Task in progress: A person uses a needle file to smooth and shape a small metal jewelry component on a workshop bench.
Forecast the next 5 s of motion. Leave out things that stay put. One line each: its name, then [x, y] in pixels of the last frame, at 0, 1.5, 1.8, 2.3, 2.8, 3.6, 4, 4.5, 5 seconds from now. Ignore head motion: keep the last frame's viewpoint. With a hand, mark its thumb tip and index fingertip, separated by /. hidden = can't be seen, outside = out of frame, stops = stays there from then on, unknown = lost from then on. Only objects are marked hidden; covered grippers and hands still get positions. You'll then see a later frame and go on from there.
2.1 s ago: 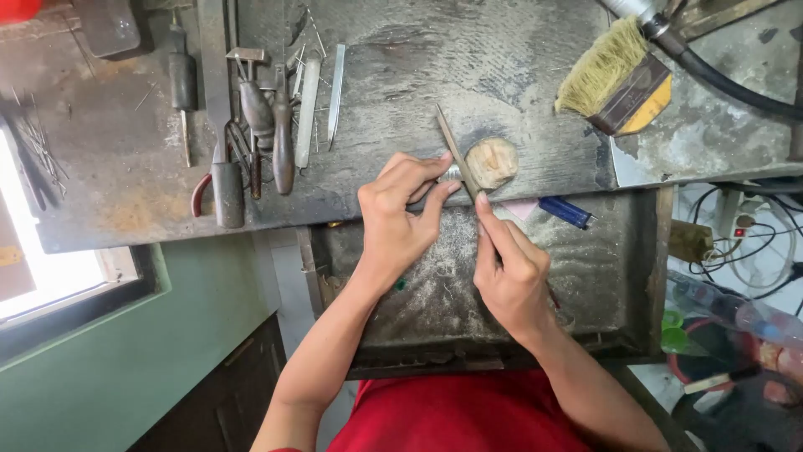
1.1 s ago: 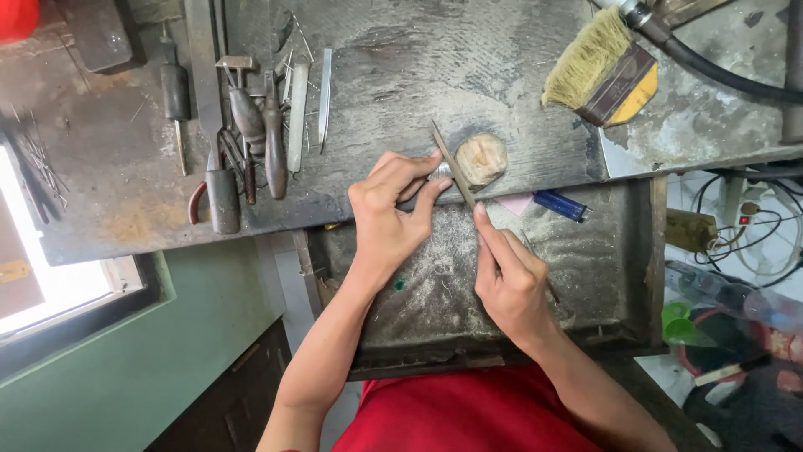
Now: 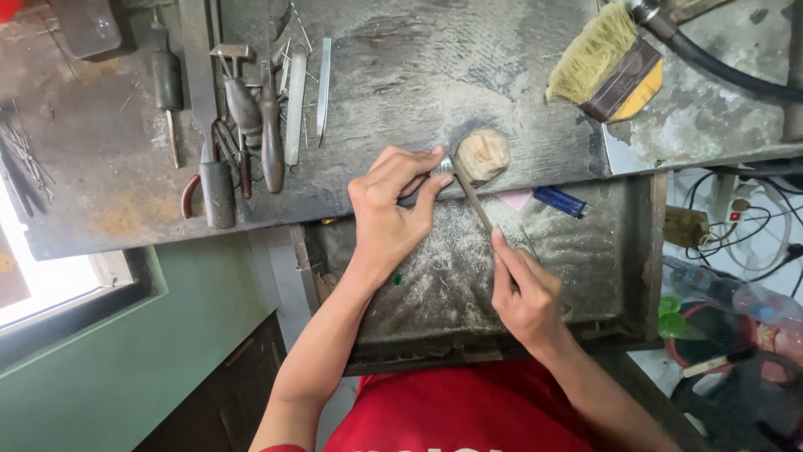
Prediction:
metal needle file: [482, 215] [462, 183] [465, 199] [456, 206] [456, 187] [465, 205] [468, 213] stops
right hand: [499, 257]/[492, 236] [483, 235]/[474, 215] [473, 243]/[467, 230] [457, 257]/[448, 249] [444, 240]/[441, 224] [473, 252]/[469, 233] [477, 259]/[471, 244] [475, 258]/[466, 247] [473, 263]/[467, 254]

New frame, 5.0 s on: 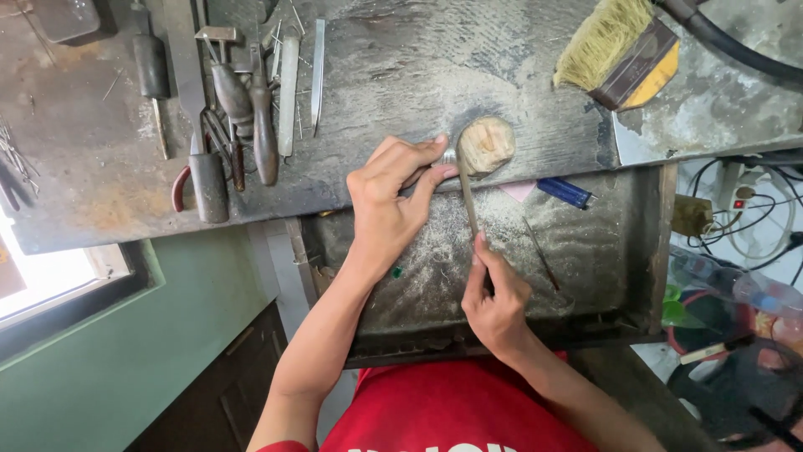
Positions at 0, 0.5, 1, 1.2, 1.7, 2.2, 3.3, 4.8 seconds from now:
silver ring with square setting: [449, 156] [450, 155] [450, 155] [451, 156] [449, 159] [450, 157] [452, 160] [448, 233]
metal needle file: [470, 210] [472, 208] [476, 210] [476, 213] [454, 142] [468, 177] [467, 172] [528, 136]
left hand: [458, 166]/[447, 148] [457, 166]/[448, 150] [458, 165]/[449, 147] [459, 166]/[450, 147] [459, 167]/[450, 149] [460, 166]/[449, 152] [461, 169]/[450, 156] [466, 254]/[414, 215]
right hand: [476, 257]/[470, 248] [479, 251]/[476, 233] [486, 250]/[481, 235] [484, 257]/[479, 246] [478, 197]/[464, 186] [481, 227]/[474, 212] [485, 227]/[473, 214] [606, 80]/[677, 67]

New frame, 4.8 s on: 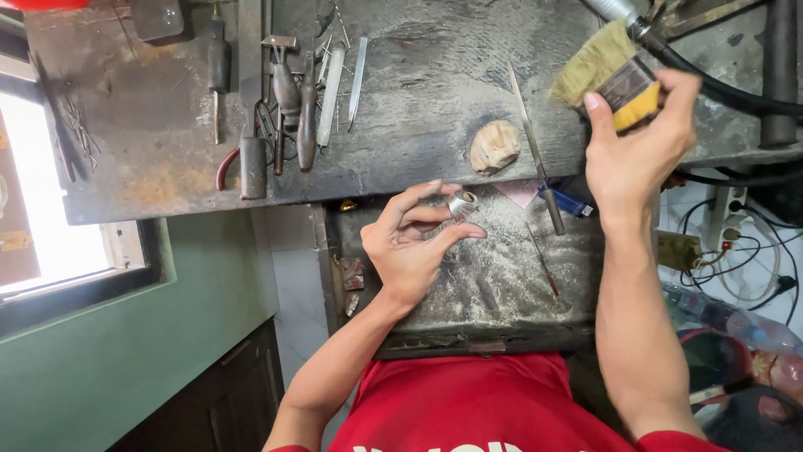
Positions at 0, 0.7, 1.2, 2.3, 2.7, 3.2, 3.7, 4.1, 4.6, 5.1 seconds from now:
silver ring with square setting: [463, 203] [434, 210] [438, 210] [484, 181] stops
wide brush with yellow handle: [612, 82] [471, 213] [597, 143] [582, 100] stops
left hand: [477, 224]/[435, 185] [439, 219]/[422, 189] [448, 224]/[422, 205] [438, 155]/[450, 180] [470, 178]/[464, 145] [470, 187]/[465, 182] [478, 189]/[468, 149] [475, 189]/[463, 149] [477, 193]/[462, 149] [485, 203]/[477, 156]
right hand: [594, 95]/[649, 81] [481, 222]/[476, 190] [607, 148]/[653, 106] [481, 191]/[493, 162] [483, 199]/[497, 162] [480, 199]/[499, 165] [487, 204]/[501, 174] [483, 203]/[499, 172] [483, 201]/[498, 171] [495, 199]/[506, 171]

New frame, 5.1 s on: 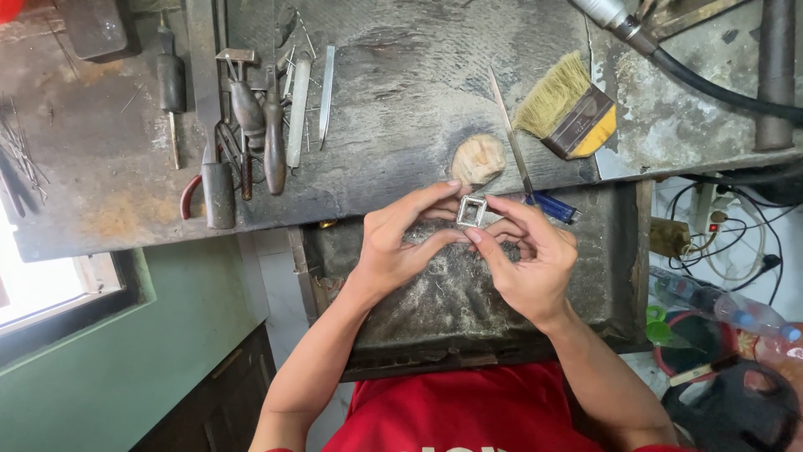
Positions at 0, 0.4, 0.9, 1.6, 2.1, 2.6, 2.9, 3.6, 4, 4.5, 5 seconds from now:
silver ring with square setting: [470, 212] [463, 206] [469, 201] [464, 199] [467, 205] [470, 210] [465, 214] [504, 132] [509, 142] [500, 133] [501, 139]
metal needle file: [516, 149] [516, 149] [520, 148] [522, 152] [518, 151] [518, 152] [518, 161] [585, 179] [545, 181] [512, 192] [508, 190]
left hand: [470, 231]/[458, 184] [458, 223]/[455, 179] [459, 217]/[459, 172] [460, 219]/[460, 175] [449, 212]/[473, 177] [455, 221]/[462, 196] [470, 239]/[453, 216] [523, 139]/[481, 144] [521, 163]/[516, 128] [487, 146]/[481, 137] [491, 146]/[472, 143]
right hand: [481, 225]/[491, 196] [540, 191]/[553, 174] [536, 197]/[546, 181] [544, 205]/[551, 194] [536, 207]/[546, 187] [537, 207]/[547, 180] [552, 213]/[550, 184] [567, 239]/[574, 219] [547, 232]/[555, 205] [521, 233]/[523, 210] [518, 237]/[522, 217]

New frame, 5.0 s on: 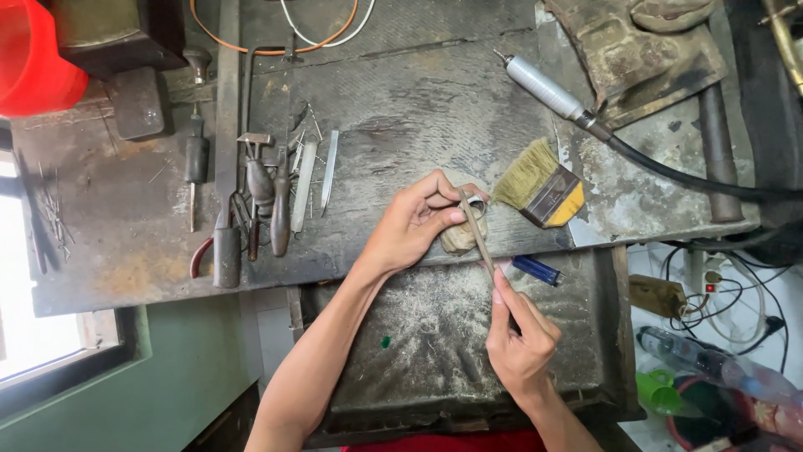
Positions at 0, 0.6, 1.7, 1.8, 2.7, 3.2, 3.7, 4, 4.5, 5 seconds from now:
metal needle file: [484, 251] [466, 205] [478, 241] [481, 248] [482, 250] [482, 250] [476, 228] [477, 238] [485, 258] [488, 230]
left hand: [466, 213]/[449, 210] [465, 209]/[460, 194] [465, 208]/[449, 206] [465, 211]/[448, 206] [465, 211]/[457, 202] stops
right hand: [497, 294]/[499, 275] [484, 247]/[475, 225] [490, 287]/[494, 267] [492, 293]/[497, 276] [499, 295]/[494, 274] [500, 296]/[496, 276] [493, 275]/[488, 255] [498, 287]/[492, 266] [499, 296]/[496, 275] [506, 278]/[503, 253]

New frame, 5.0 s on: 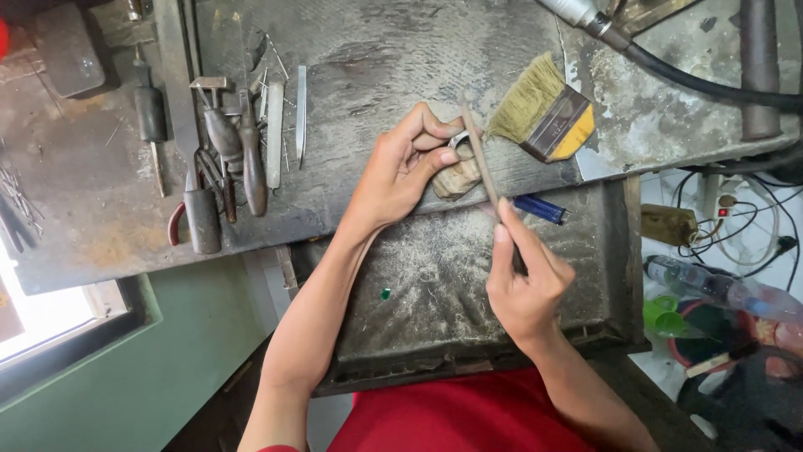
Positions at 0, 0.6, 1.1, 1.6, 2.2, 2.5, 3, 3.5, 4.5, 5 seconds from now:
metal needle file: [484, 172] [479, 192] [486, 148] [453, 122] [476, 181] [464, 108] [462, 121] [466, 126] [470, 163] [476, 180]
right hand: [505, 224]/[502, 197] [500, 238]/[494, 215] [510, 217]/[507, 189] [481, 181]/[472, 156] [499, 225]/[489, 207] [496, 197]/[487, 177] [491, 178]/[481, 162] [495, 183]/[483, 166] [496, 211]/[484, 197] [500, 224]/[490, 210]

